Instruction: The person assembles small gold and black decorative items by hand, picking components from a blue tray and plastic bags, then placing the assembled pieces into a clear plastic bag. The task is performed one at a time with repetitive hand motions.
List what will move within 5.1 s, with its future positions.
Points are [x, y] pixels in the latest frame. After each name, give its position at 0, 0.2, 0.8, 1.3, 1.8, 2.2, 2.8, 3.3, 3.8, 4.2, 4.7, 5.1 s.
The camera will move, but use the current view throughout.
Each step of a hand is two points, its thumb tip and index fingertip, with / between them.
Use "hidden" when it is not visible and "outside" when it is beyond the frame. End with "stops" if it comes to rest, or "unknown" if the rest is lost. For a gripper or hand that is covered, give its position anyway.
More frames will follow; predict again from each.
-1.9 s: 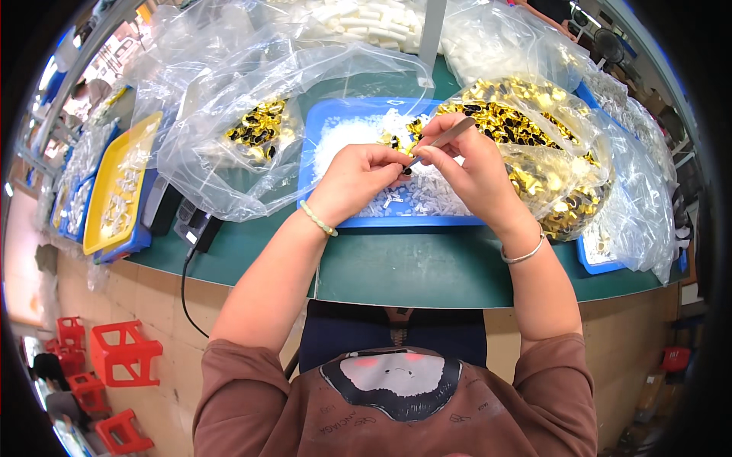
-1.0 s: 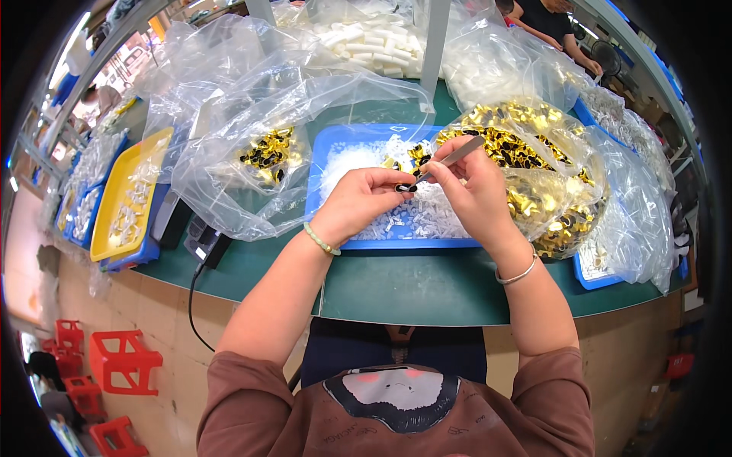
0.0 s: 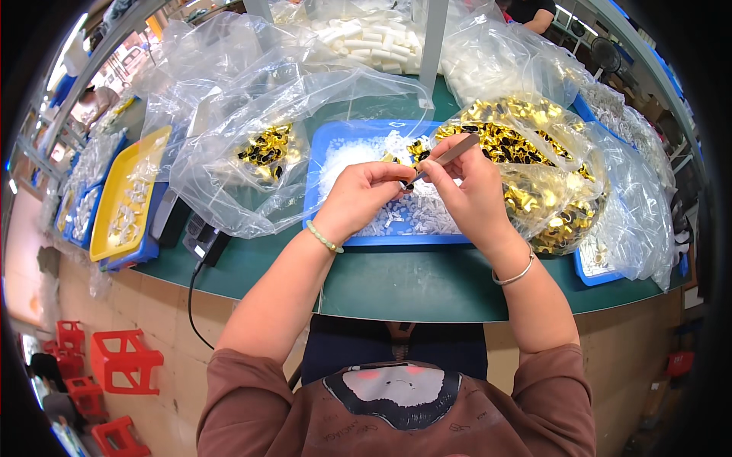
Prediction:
metal tweezers: [447, 158] [447, 157] [442, 160] [432, 176] [442, 164] [439, 166] [447, 160] [446, 159] [448, 159] [446, 158] [445, 159] [443, 172]
small gold and black ornament piece: [407, 186] [405, 184] [407, 184] [401, 179] [401, 173] stops
left hand: [395, 185]/[413, 175] [395, 185]/[414, 173] [399, 190]/[414, 176] [396, 181]/[406, 170] [396, 171]/[404, 164] stops
right hand: [428, 166]/[437, 154] [428, 164]/[438, 152] [425, 170]/[434, 156] [415, 180]/[423, 167] [422, 168]/[432, 157] [419, 170]/[431, 161] [428, 161]/[437, 153] [427, 162]/[436, 152] [431, 159]/[440, 151] [431, 160]/[439, 152] [427, 161]/[436, 153] [420, 172]/[431, 161]

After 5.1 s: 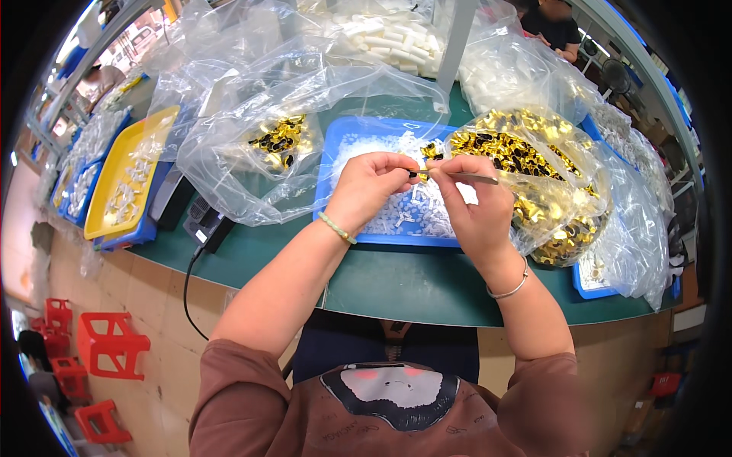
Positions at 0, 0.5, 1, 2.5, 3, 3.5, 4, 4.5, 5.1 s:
metal tweezers: [459, 176] [459, 173] [457, 176] [453, 177] [486, 163] [469, 168] [453, 173] [438, 178] [441, 174]
small gold and black ornament piece: [413, 174] [415, 172] [415, 172] [410, 170] [407, 164] [403, 150] [403, 150] [408, 151] [419, 160]
left hand: [405, 170]/[416, 166] [408, 170]/[418, 166] [407, 170]/[415, 164] [402, 161]/[418, 160] [410, 161]/[418, 158] [392, 140]/[402, 137] [393, 146]/[399, 138] [394, 152]/[405, 145] [410, 166]/[418, 158]
right hand: [436, 174]/[448, 164] [437, 172]/[449, 164] [436, 174]/[448, 165] [431, 175]/[440, 166] [460, 161]/[466, 152] [428, 204]/[422, 196] [412, 208]/[416, 205] [425, 186]/[430, 178] [431, 176]/[432, 166]

